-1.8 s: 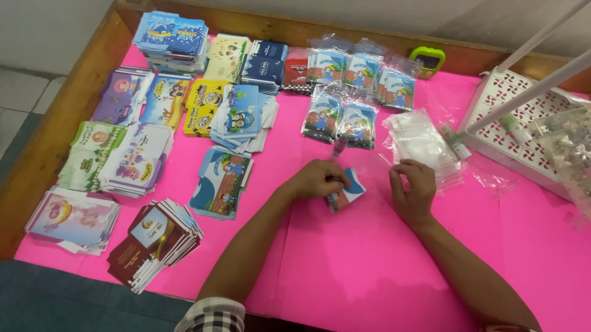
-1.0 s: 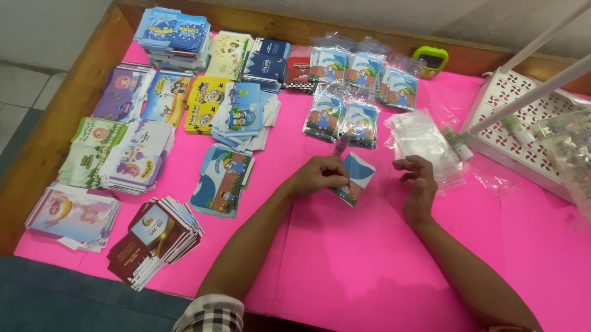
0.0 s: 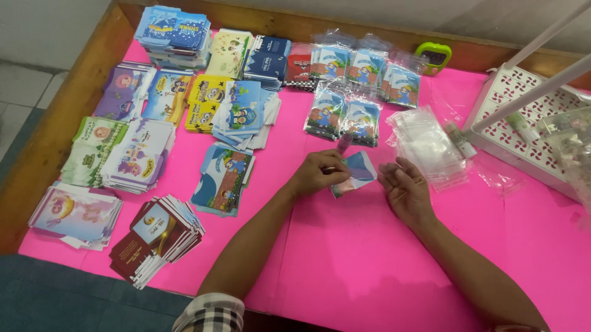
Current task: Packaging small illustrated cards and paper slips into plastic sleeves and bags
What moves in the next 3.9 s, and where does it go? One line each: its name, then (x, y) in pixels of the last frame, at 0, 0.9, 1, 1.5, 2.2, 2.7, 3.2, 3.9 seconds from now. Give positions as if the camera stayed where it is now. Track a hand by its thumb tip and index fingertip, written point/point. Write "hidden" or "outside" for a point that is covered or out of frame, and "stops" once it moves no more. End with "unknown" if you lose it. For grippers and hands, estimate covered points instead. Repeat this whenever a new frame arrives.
folded blue cartoon envelope: (354, 174) (348, 162) (351, 162) (355, 163) (356, 162) (360, 164) (338, 171) (344, 192)
clear plastic sleeve: (377, 175) (361, 213) (360, 215) (366, 201) (367, 203) (366, 204) (371, 215) (375, 217)
left hand: (348, 175)/(350, 172) (348, 175)/(345, 149) (351, 178)/(348, 153) (361, 174)/(358, 162) (360, 189)/(360, 163) (365, 201)/(366, 172) (352, 171)/(353, 170) (356, 193)/(361, 183)
right hand: (398, 173)/(399, 158) (368, 193)/(368, 193) (366, 192)/(368, 194) (377, 178)/(377, 183) (376, 181)/(380, 179) (369, 189)/(369, 186) (376, 185)/(374, 184) (371, 191)/(370, 189)

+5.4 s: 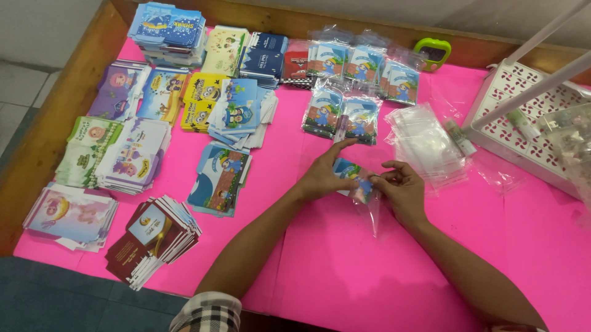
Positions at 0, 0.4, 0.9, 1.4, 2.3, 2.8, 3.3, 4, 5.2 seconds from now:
folded blue cartoon envelope: (353, 180) (350, 167) (353, 179) (355, 185) (359, 173) (364, 184) (360, 177) stops
clear plastic sleeve: (368, 203) (369, 200) (373, 195) (375, 202) (365, 196) (366, 197) (361, 185) (357, 176) (358, 179)
left hand: (359, 191)/(357, 141) (354, 179)/(344, 127) (337, 173)/(356, 160) (341, 177)/(356, 153) (342, 158)/(353, 151) (352, 162)/(359, 160) (354, 158)/(353, 154) (353, 158)/(354, 148) (355, 161)/(358, 153)
right hand: (374, 179)/(384, 164) (371, 186)/(374, 170) (373, 181)/(374, 176) (367, 195)/(366, 186) (370, 188)/(371, 178) (369, 186)/(373, 155) (362, 179)/(373, 148) (359, 175)/(365, 152) (363, 173)/(367, 154)

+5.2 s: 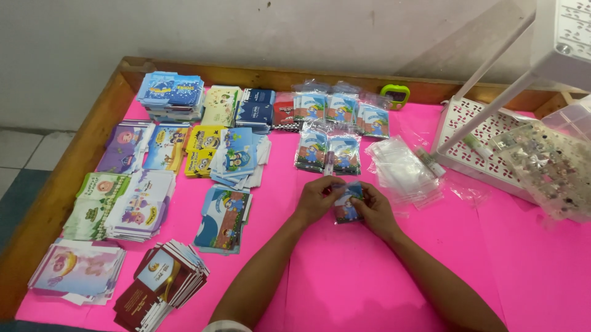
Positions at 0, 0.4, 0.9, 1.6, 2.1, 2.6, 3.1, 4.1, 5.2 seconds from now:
folded blue cartoon envelope: (348, 202) (354, 190) (344, 193) (349, 159) (343, 153) stops
clear plastic sleeve: (348, 205) (354, 192) (344, 194) (349, 157) (343, 151) stops
blue cartoon envelope sheet with white back: (222, 219) (222, 219) (222, 219) (222, 219) (222, 219) (222, 219) (220, 219) (215, 233) (350, 199)
left hand: (343, 189)/(344, 182) (348, 196)/(345, 170) (343, 189)/(340, 172) (324, 177)/(315, 158) (324, 180)/(324, 164) (329, 183)/(333, 178) (326, 185)/(330, 184) (329, 188)/(333, 186) (331, 187)/(332, 178)
right hand: (352, 199)/(352, 182) (358, 192)/(363, 178) (351, 198)/(351, 190) (352, 179)/(354, 168) (343, 173)/(347, 160) (335, 181)/(335, 171) (246, 236)/(220, 226) (218, 245)/(217, 248) (373, 195)/(383, 187)

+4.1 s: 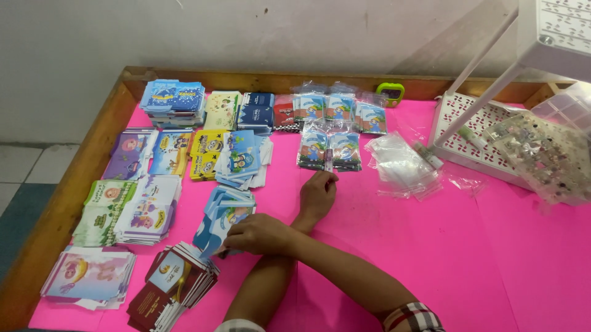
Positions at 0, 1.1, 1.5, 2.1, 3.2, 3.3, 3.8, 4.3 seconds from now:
blue cartoon envelope sheet with white back: (224, 231) (355, 193) (343, 184) (346, 191) (354, 198) stops
purple and white glue stick: (329, 161) (329, 161) (329, 161) (329, 161) (329, 161) (329, 161) (315, 167) (328, 174)
left hand: (332, 183)/(336, 181) (334, 182)/(335, 174) (320, 172)/(321, 160) (327, 176)/(327, 164) (332, 175)/(338, 166) (331, 176)/(334, 170) (306, 168)/(298, 156) (332, 177)/(333, 166)
right hand: (229, 243)/(227, 245) (376, 188)/(385, 179) (360, 201)/(351, 191) (340, 218)/(339, 205) (342, 214)/(338, 213) stops

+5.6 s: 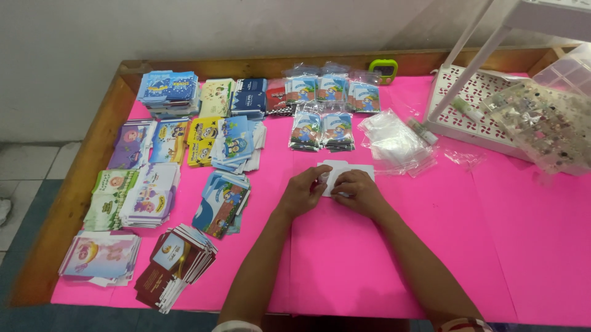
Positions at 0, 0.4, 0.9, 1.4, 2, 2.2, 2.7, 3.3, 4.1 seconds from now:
purple and white glue stick: (322, 179) (333, 183) (346, 187) (331, 185) (313, 182) (296, 161) (291, 154) (306, 156) (311, 153)
left hand: (324, 184)/(330, 169) (338, 189)/(341, 172) (349, 191)/(355, 180) (333, 193)/(342, 176) (318, 187)/(307, 180) (292, 158)/(289, 155) (288, 157)/(288, 145) (312, 161)/(306, 150) (310, 167)/(307, 150)
right hand: (334, 194)/(333, 193) (349, 181)/(338, 170) (351, 183)/(340, 173) (349, 183)/(341, 175) (337, 195)/(333, 182) (335, 190)/(333, 183) (338, 190)/(335, 193) (329, 203)/(330, 197) (326, 192)/(330, 195)

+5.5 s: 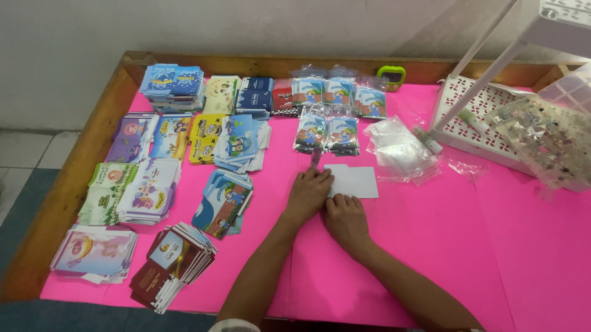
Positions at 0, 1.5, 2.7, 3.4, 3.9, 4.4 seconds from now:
blue cartoon envelope sheet with white back: (351, 182) (346, 178) (337, 182) stops
left hand: (329, 184)/(332, 179) (332, 196)/(337, 176) stops
right hand: (330, 208)/(330, 204) (359, 203)/(372, 179) (353, 201)/(352, 174) (348, 177)/(343, 171) (344, 190)/(344, 172) (343, 189)/(344, 165)

